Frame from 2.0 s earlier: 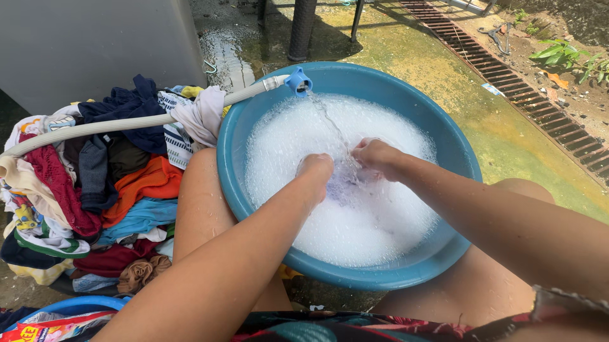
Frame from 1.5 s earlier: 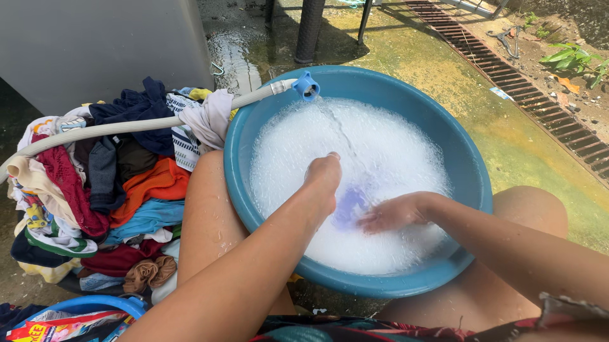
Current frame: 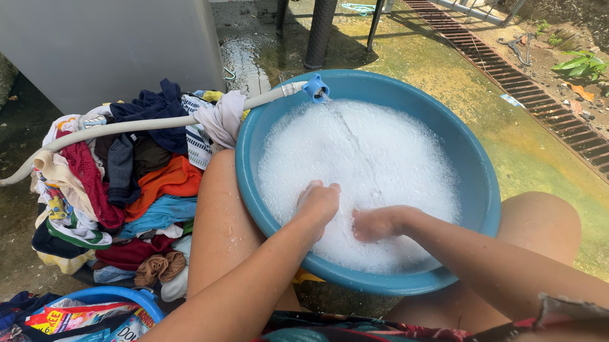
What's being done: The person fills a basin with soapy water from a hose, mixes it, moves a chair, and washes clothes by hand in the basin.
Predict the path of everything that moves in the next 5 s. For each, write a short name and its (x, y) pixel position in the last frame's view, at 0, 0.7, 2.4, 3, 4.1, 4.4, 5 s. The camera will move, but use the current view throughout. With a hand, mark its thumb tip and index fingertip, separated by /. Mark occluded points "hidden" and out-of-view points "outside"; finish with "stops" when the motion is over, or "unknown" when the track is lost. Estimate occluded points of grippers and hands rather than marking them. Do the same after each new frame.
navy blue garment: (154, 112) (154, 112) (345, 22) (355, 205) (390, 210) (375, 192) (407, 187)
left hand: (335, 185)/(319, 183) (351, 152)/(365, 158) unknown
right hand: (360, 235)/(370, 238) (365, 149)/(353, 149) (373, 29)/(332, 39) (371, 233)/(356, 218) (402, 138)/(390, 144) (397, 202)/(394, 177) (405, 159)/(387, 160)

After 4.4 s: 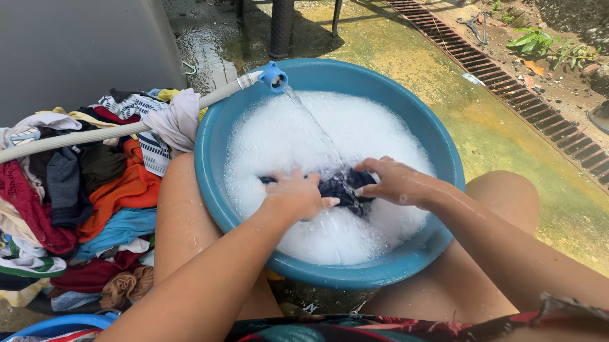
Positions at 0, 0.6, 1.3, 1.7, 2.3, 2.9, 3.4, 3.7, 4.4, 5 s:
navy blue garment: (338, 187) (363, 181) (322, 171) stops
left hand: (322, 204)/(309, 178) (427, 184)/(403, 171) (304, 144)/(316, 143) (295, 133)/(305, 128) outside outside outside outside outside outside
right hand: (359, 195)/(357, 170) (363, 151)/(348, 153) (315, 135)/(310, 141) (321, 119)/(309, 123) outside outside outside outside outside outside

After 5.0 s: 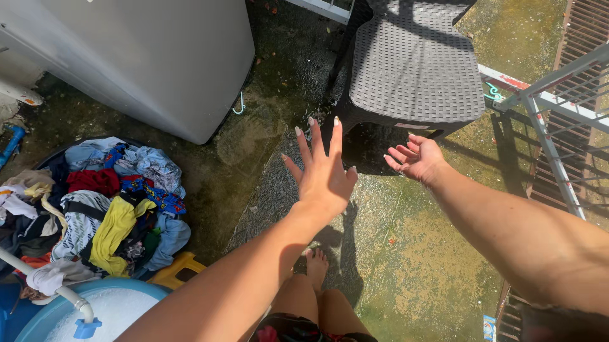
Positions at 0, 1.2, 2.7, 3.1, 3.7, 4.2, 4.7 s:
dark woven plastic chair: (415, 66) (402, 88) (335, 153) (327, 205) (330, 287) (335, 313) (339, 338)
left hand: (350, 174)/(334, 120) (354, 67)/(335, 92) (251, 171)/(257, 203) (235, 245)/(240, 264) (230, 326)/outside (243, 329)/(245, 339) (262, 327)/(255, 328)
right hand: (411, 137)/(408, 143) (465, 104)/(476, 115) (425, 125)/(406, 134) (427, 179)/(408, 183) (431, 277)/(418, 273) (433, 322)/(430, 315) outside

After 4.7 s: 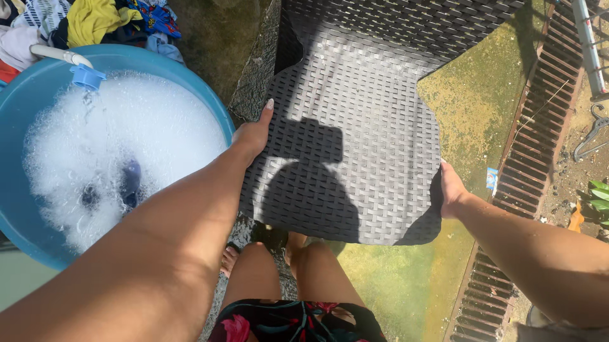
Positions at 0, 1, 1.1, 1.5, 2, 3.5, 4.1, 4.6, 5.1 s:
dark woven plastic chair: (350, 138) (377, 156) stops
left hand: (268, 103)/(256, 130) (9, 298)/(6, 255) outside outside outside outside outside outside outside
right hand: (435, 159)/(410, 171) (195, 275)/(221, 222) (111, 302)/(135, 241) outside outside outside outside outside outside

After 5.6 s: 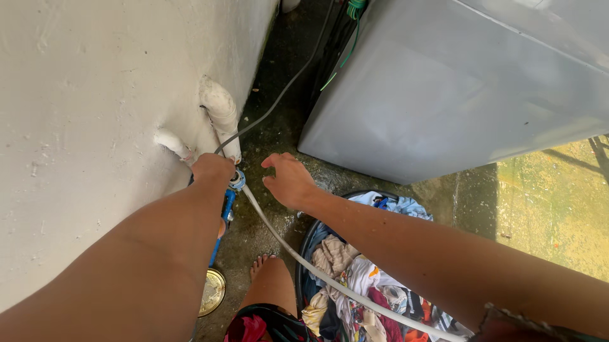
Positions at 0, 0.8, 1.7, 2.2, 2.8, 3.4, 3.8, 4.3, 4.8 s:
metal tap handle: (219, 165) (229, 161) (258, 220) hidden hidden hidden hidden hidden hidden
left hand: (232, 159)/(219, 173) (224, 169)/(227, 171) (439, 313)/(444, 308) outside outside outside outside outside outside
right hand: (269, 180)/(268, 165) (284, 190)/(283, 175) (453, 334)/(452, 320) outside outside outside outside outside outside

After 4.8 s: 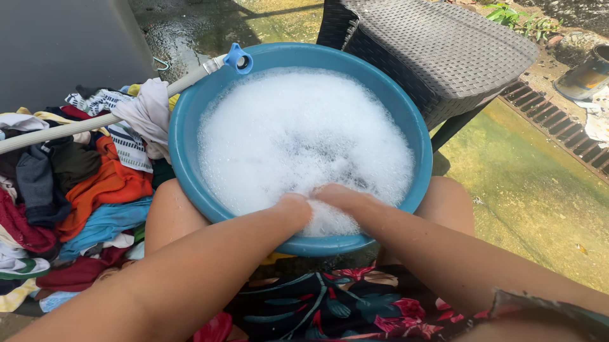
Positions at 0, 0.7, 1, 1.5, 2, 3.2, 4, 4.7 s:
navy blue garment: (315, 185) (317, 186) hidden hidden hidden (322, 210) (344, 189) (341, 183)
dark woven plastic chair: (433, 49) (433, 49) (433, 49) (433, 49) (433, 49) (433, 49) (459, 24) (482, 53)
light purple garment: hidden (331, 153) (321, 172) (320, 160) (323, 161) (341, 176) hidden hidden
left hand: (311, 213)/(311, 207) (295, 199)/(295, 191) (291, 208)/(295, 200) (287, 202)/(293, 196) (287, 200)/(294, 196) (299, 194)/(304, 186) (361, 161)/(351, 133) (355, 145)/(348, 121)
right hand: (315, 199)/(317, 200) (329, 192)/(337, 184) (338, 200)/(341, 200) (328, 194)/(327, 193) (335, 194)/(335, 191) (361, 164)/(356, 164) (509, 71)/(484, 87) (549, 101)/(544, 107)

